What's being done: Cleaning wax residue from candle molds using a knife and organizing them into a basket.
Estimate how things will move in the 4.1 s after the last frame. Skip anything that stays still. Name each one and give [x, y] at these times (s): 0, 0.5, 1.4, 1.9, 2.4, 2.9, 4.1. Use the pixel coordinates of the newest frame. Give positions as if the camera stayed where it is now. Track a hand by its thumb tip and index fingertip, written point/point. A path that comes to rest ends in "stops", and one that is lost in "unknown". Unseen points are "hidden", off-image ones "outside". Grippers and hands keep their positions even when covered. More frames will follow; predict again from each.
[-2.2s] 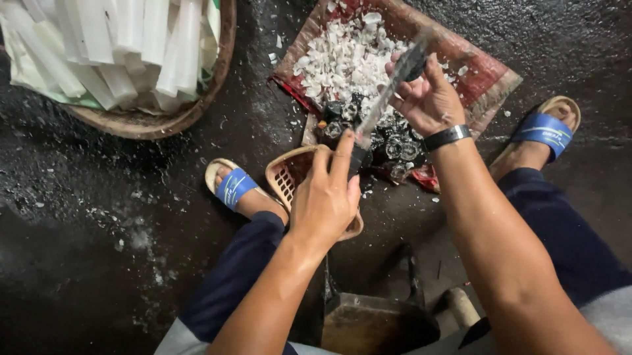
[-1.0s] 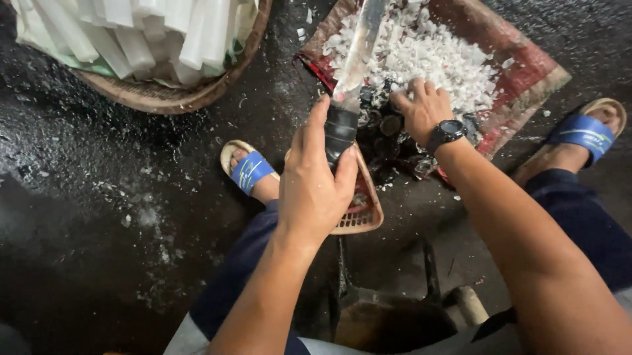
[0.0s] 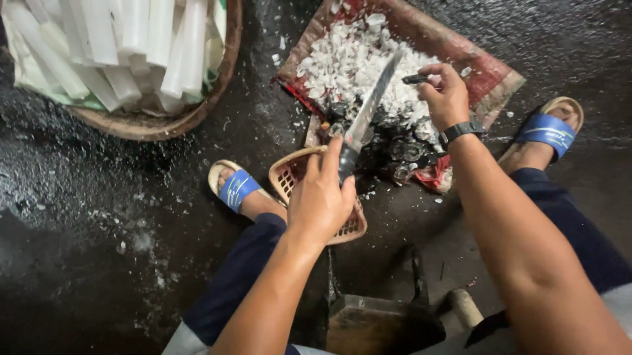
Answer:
long knife with black handle: [367, 111] [384, 89] [359, 107] [351, 91] [323, 92] [283, 88] [364, 87]
round black mold cap: [415, 79] [410, 72] [403, 71] [426, 55] [406, 76] hidden hidden
left hand: [352, 182]/[340, 137] [356, 171]/[351, 125] [336, 174]/[334, 132] [336, 163]/[322, 121] [317, 158]/[300, 118] [293, 150]/[264, 107] [341, 167]/[335, 122]
right hand: [422, 86]/[424, 70] [417, 77]/[425, 71] [416, 77]/[424, 61] [433, 64]/[441, 56] [414, 73]/[412, 73] [369, 129]/[364, 129] [423, 71]/[426, 79]

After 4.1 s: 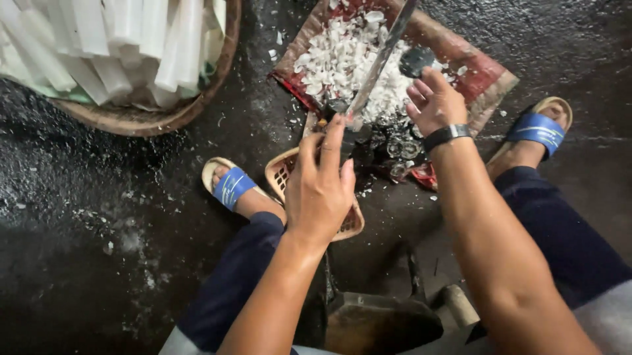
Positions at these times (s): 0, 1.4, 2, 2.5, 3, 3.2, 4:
long knife with black handle: [370, 84] [297, 67] [312, 93] [379, 98] [281, 69] [279, 76] [362, 92]
round black mold cap: hidden hidden [377, 110] [354, 138] [329, 170] hidden hidden
left hand: [345, 165]/[341, 119] [302, 138]/[278, 95] [311, 156]/[295, 115] [352, 170]/[350, 132] [294, 138]/[272, 96] [289, 139]/[266, 101] [349, 157]/[340, 114]
right hand: [423, 71]/[425, 79] [338, 160]/[336, 154] [384, 111]/[389, 109] [430, 69]/[430, 73] [340, 150]/[341, 155] [360, 112]/[358, 109] [420, 47]/[426, 41]

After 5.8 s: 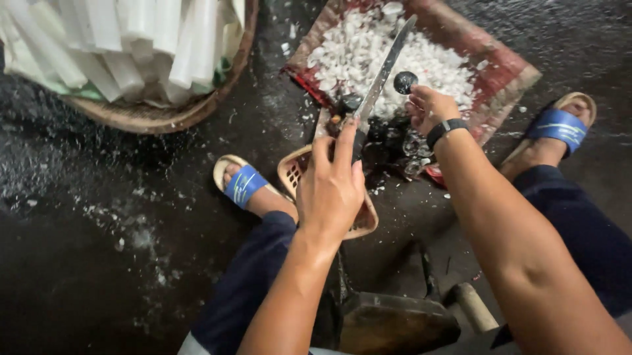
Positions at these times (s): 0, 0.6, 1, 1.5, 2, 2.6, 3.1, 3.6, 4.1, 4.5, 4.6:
long knife with black handle: [372, 96] [352, 109] [303, 79] [319, 82] [366, 103] [344, 65] [350, 77] [403, 89] [365, 96] [314, 71] [317, 71]
round black mold cap: [405, 83] [421, 79] hidden hidden hidden hidden hidden hidden hidden hidden hidden
round black mold cap: hidden hidden hidden hidden hidden hidden [426, 98] [447, 53] [445, 62] [330, 210] hidden
left hand: [356, 165]/[353, 120] [342, 165]/[337, 125] [310, 145]/[291, 104] [322, 150]/[308, 109] [360, 166]/[358, 130] [337, 141]/[326, 97] [344, 149]/[334, 109] [372, 163]/[375, 121] [352, 165]/[348, 125] [322, 139]/[302, 95] [323, 141]/[304, 98]
right hand: [413, 90]/[414, 92] [423, 81]/[427, 81] [363, 121]/[362, 116] [376, 89]/[375, 80] [430, 65]/[432, 70] [411, 128]/[409, 122] [431, 109]/[438, 95] [443, 68]/[450, 67] [444, 68]/[447, 71] [365, 150]/[367, 140] [368, 134]/[366, 122]

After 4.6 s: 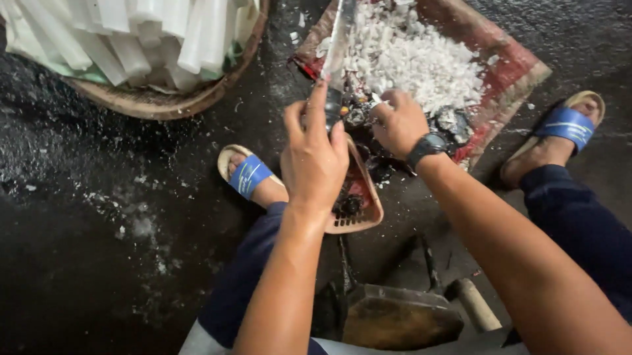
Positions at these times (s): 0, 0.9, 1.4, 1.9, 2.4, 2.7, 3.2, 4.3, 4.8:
long knife with black handle: [337, 57] [352, 129] [336, 72] [363, 77] [394, 113] [396, 110] [401, 100] [411, 137] [371, 169]
round black mold cap: hidden hidden hidden [401, 73] [428, 70] [432, 76] [462, 62] hidden hidden
left hand: [339, 128]/[322, 84] [347, 172]/[347, 143] [334, 138]/[322, 103] [351, 147]/[344, 110] [372, 166]/[376, 131] [374, 166]/[377, 130] [376, 161]/[381, 121] [372, 220]/[356, 182] [371, 199]/[355, 171]
right hand: [377, 126]/[375, 114] [432, 65]/[431, 71] [383, 132]/[380, 119] [411, 85]/[408, 85] [436, 74]/[439, 66] [434, 91]/[437, 72] [466, 73]/[463, 70] [426, 152]/[433, 142] [436, 85]/[441, 89]

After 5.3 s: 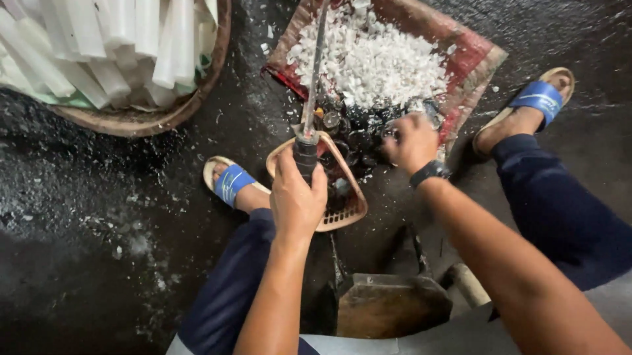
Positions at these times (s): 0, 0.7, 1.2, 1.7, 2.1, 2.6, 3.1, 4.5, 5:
long knife with black handle: [312, 97] [375, 120] [334, 138] [332, 107] [363, 117] [331, 127] [338, 112] [323, 97] [345, 105]
round black mold cap: hidden hidden hidden hidden [403, 127] [396, 101] hidden hidden hidden
left hand: [319, 169]/[293, 145] [351, 183]/[336, 156] [334, 180]/[314, 158] [330, 170]/[307, 149] [347, 178]/[330, 151] [334, 175]/[312, 149] [334, 171]/[313, 148] [323, 163]/[300, 140] [335, 169]/[315, 142]
right hand: [387, 141]/[392, 128] [402, 95]/[411, 94] [403, 95]/[409, 92] [406, 149]/[415, 144] [403, 131]/[408, 135] [402, 107]/[405, 108] [379, 129]/[385, 119] [360, 132]/[362, 117] [382, 97]/[387, 98]

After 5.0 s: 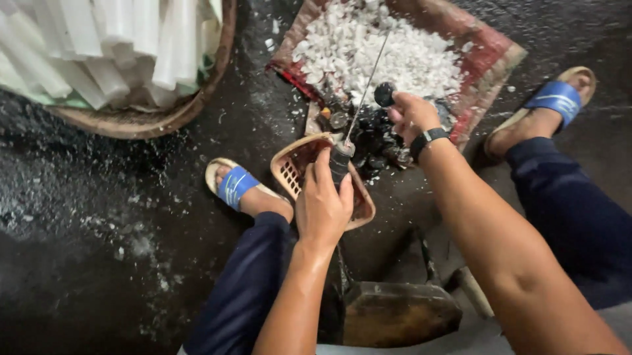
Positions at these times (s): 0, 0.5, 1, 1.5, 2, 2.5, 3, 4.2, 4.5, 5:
long knife with black handle: [358, 110] [349, 130] [333, 98] [344, 109] [360, 120] [317, 93] [346, 96] [329, 96] [325, 92] [331, 99]
round black mold cap: [385, 95] [407, 83] [351, 166] hidden hidden hidden hidden hidden hidden hidden
round black mold cap: hidden hidden hidden [366, 136] [414, 75] [344, 170] hidden hidden hidden hidden
left hand: [347, 178]/[326, 148] [348, 180]/[329, 149] [333, 166]/[308, 141] [340, 172]/[319, 146] [348, 182]/[327, 153] [323, 159]/[297, 134] [341, 161]/[319, 134] [331, 161]/[310, 137] [325, 160]/[302, 135] [327, 160]/[308, 135]
right hand: [393, 97]/[398, 98] [417, 87]/[429, 79] [363, 157]/[364, 142] [377, 138]/[381, 133] [422, 81]/[428, 82] [367, 153]/[360, 150] [436, 121]/[434, 102] [380, 127]/[382, 109] [364, 144]/[360, 135] [363, 116]/[364, 113]

